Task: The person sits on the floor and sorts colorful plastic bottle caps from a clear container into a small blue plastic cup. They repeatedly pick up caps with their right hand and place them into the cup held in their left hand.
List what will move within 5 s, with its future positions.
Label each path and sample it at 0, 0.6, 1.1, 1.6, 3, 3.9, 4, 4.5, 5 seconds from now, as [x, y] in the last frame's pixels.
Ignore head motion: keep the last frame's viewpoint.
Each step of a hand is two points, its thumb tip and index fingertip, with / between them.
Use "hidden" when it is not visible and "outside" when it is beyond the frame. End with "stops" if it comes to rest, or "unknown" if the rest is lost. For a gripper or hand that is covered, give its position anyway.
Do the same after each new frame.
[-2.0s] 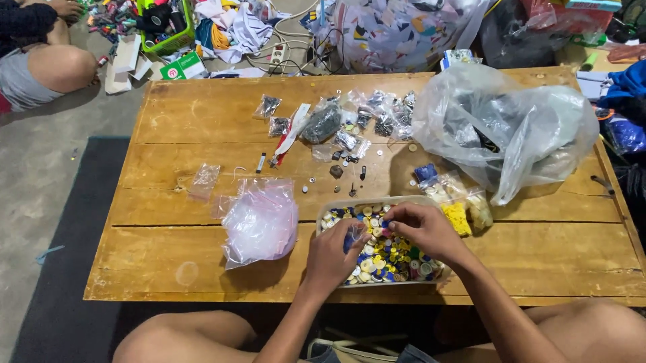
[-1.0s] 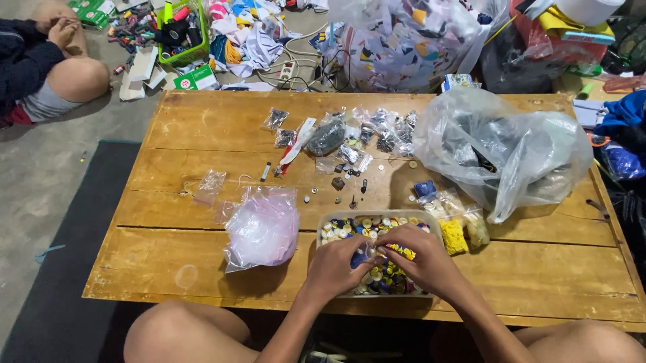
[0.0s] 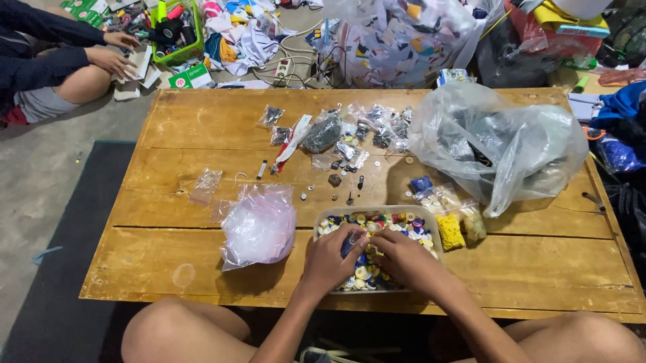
right hand: [377, 258]/[366, 244] [399, 228]/[393, 216] [395, 228]/[387, 220] [380, 247]/[379, 241] [395, 244]/[385, 237] [404, 239]/[394, 226] [402, 241]/[396, 230] [410, 233]/[404, 219] [396, 241]/[392, 229]

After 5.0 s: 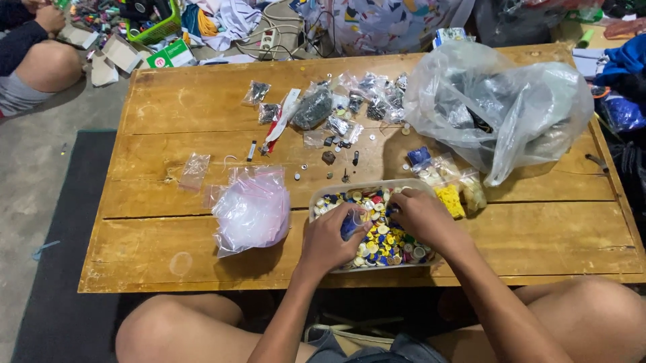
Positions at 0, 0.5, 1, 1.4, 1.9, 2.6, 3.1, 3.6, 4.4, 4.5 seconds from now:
small clear plastic bag of blue pieces: [352, 223] [351, 222] [349, 222] [351, 221] [352, 223] [363, 229] [356, 227] [362, 227] [373, 232] [375, 225]
left hand: [369, 228]/[363, 212] [368, 225]/[364, 210] [369, 223]/[362, 209] [369, 224]/[361, 209] [371, 226]/[363, 212] [370, 237]/[367, 215] [364, 237]/[368, 207] [374, 239]/[380, 219] [388, 242]/[384, 224] [380, 245]/[382, 229]
right hand: [394, 217]/[390, 205] [397, 209]/[388, 201] [396, 220]/[389, 212] [393, 221]/[384, 215] [395, 204]/[385, 195] [381, 220]/[370, 216] [371, 226]/[356, 219] [380, 235]/[376, 230] [387, 228]/[384, 222] [389, 223]/[389, 220]

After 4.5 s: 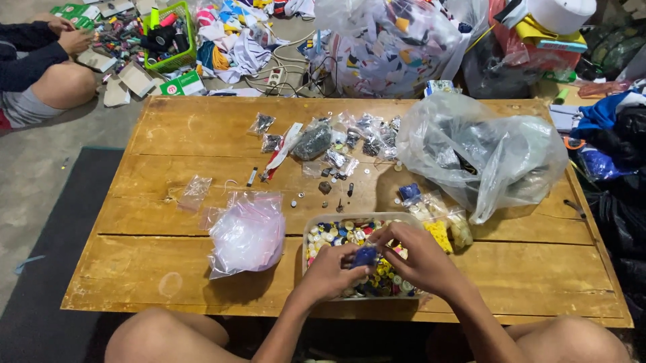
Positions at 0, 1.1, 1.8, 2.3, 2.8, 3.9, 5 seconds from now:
small clear plastic bag of blue pieces: [365, 255] [365, 258] [367, 258] [368, 258] [364, 257] [343, 243] [345, 264]
left hand: [369, 274]/[372, 259] [376, 270]/[375, 264] [376, 259]/[378, 261] [384, 273]/[379, 245] [375, 263]/[373, 239] [361, 246]/[351, 223] [360, 269]/[355, 247]
right hand: [379, 253]/[378, 250] [378, 261]/[380, 258] [389, 257]/[380, 252] [386, 254]/[378, 246] [381, 252]/[366, 239] [367, 258]/[368, 251] [379, 248]/[375, 242]

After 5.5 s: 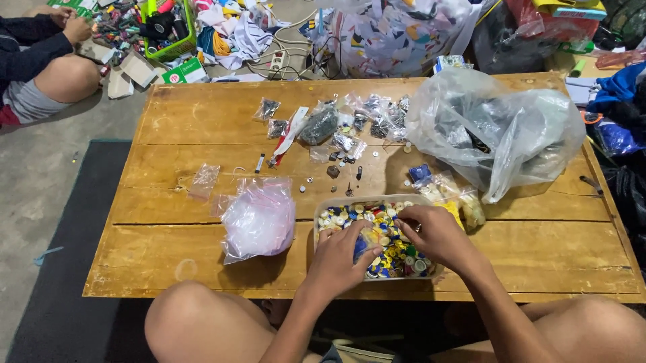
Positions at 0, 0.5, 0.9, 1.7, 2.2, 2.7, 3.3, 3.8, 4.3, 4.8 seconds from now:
small clear plastic bag of blue pieces: [364, 243] [369, 243] [370, 242] [358, 240] [362, 241] [348, 232] [349, 234] stops
left hand: [378, 249]/[371, 226] [379, 254]/[372, 226] [380, 253]/[372, 224] [372, 244]/[364, 222] [371, 248]/[367, 220] [356, 234]/[360, 216] [358, 236]/[361, 219] stops
right hand: [396, 223]/[397, 221] [398, 228]/[388, 221] [393, 229]/[381, 221] [394, 231]/[388, 226] [383, 229]/[374, 224] [369, 249]/[365, 240] [383, 232]/[379, 228] [380, 233]/[380, 230] [376, 237]/[374, 233] [381, 237]/[376, 231]

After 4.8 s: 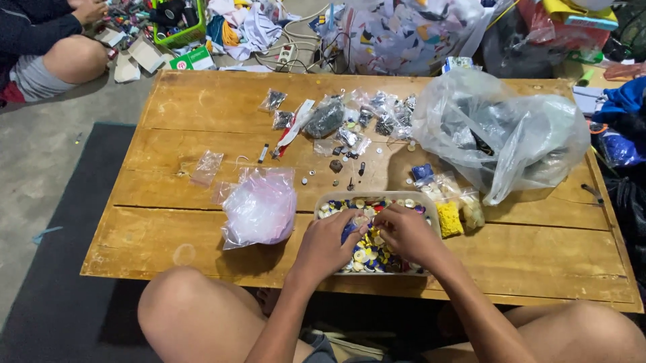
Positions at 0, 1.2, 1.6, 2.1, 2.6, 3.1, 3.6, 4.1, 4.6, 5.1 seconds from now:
small clear plastic bag of blue pieces: [353, 229] [353, 220] [354, 224] [355, 223] [363, 227] [347, 220] [355, 224] [366, 232] [368, 229] [378, 229]
left hand: [361, 232]/[363, 213] [369, 223]/[356, 219] [367, 224]/[359, 219] [365, 221]/[361, 221] [375, 231]/[368, 223] [363, 215]/[357, 215] [362, 224]/[357, 223] [376, 239]/[371, 229] [374, 242]/[374, 221] [382, 247]/[386, 232]
right hand: [381, 233]/[376, 227] [374, 228]/[372, 224] [370, 230]/[375, 222] [383, 214]/[378, 206] [383, 210]/[375, 203] [368, 236]/[365, 229] [377, 227]/[375, 222] [392, 217]/[385, 214] [378, 233]/[371, 230] [391, 232]/[382, 221]

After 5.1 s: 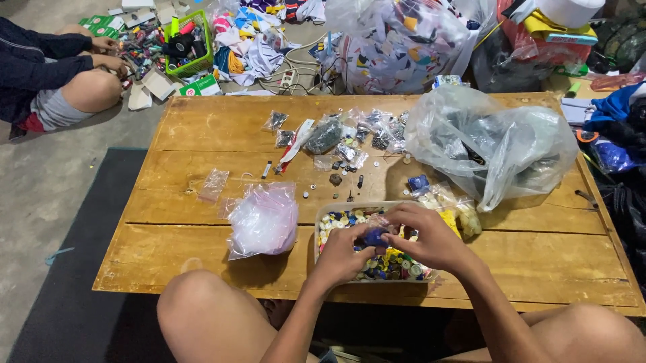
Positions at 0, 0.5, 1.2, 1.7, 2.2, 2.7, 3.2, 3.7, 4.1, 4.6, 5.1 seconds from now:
small clear plastic bag of blue pieces: [374, 234] [371, 237] [374, 237] [377, 234] [380, 237] [375, 242] [370, 239] [341, 232] [336, 232] [340, 234] [344, 236]
left hand: [379, 250]/[382, 236] [382, 249]/[381, 230] [380, 250]/[382, 240] [376, 243]/[380, 244] [394, 253]/[390, 234] [384, 257]/[384, 236] [379, 251]/[376, 234] [358, 226]/[352, 228] [352, 224]/[353, 225] [355, 228]/[356, 233] [360, 230]/[361, 234]
right hand: [387, 236]/[379, 226] [389, 233]/[378, 228] [390, 235]/[377, 226] [392, 234]/[380, 226] [388, 236]/[378, 223] [394, 235]/[385, 229] [390, 224]/[384, 217] [400, 233]/[402, 234] [379, 245]/[368, 234] [393, 223]/[381, 213] [399, 221]/[385, 211]

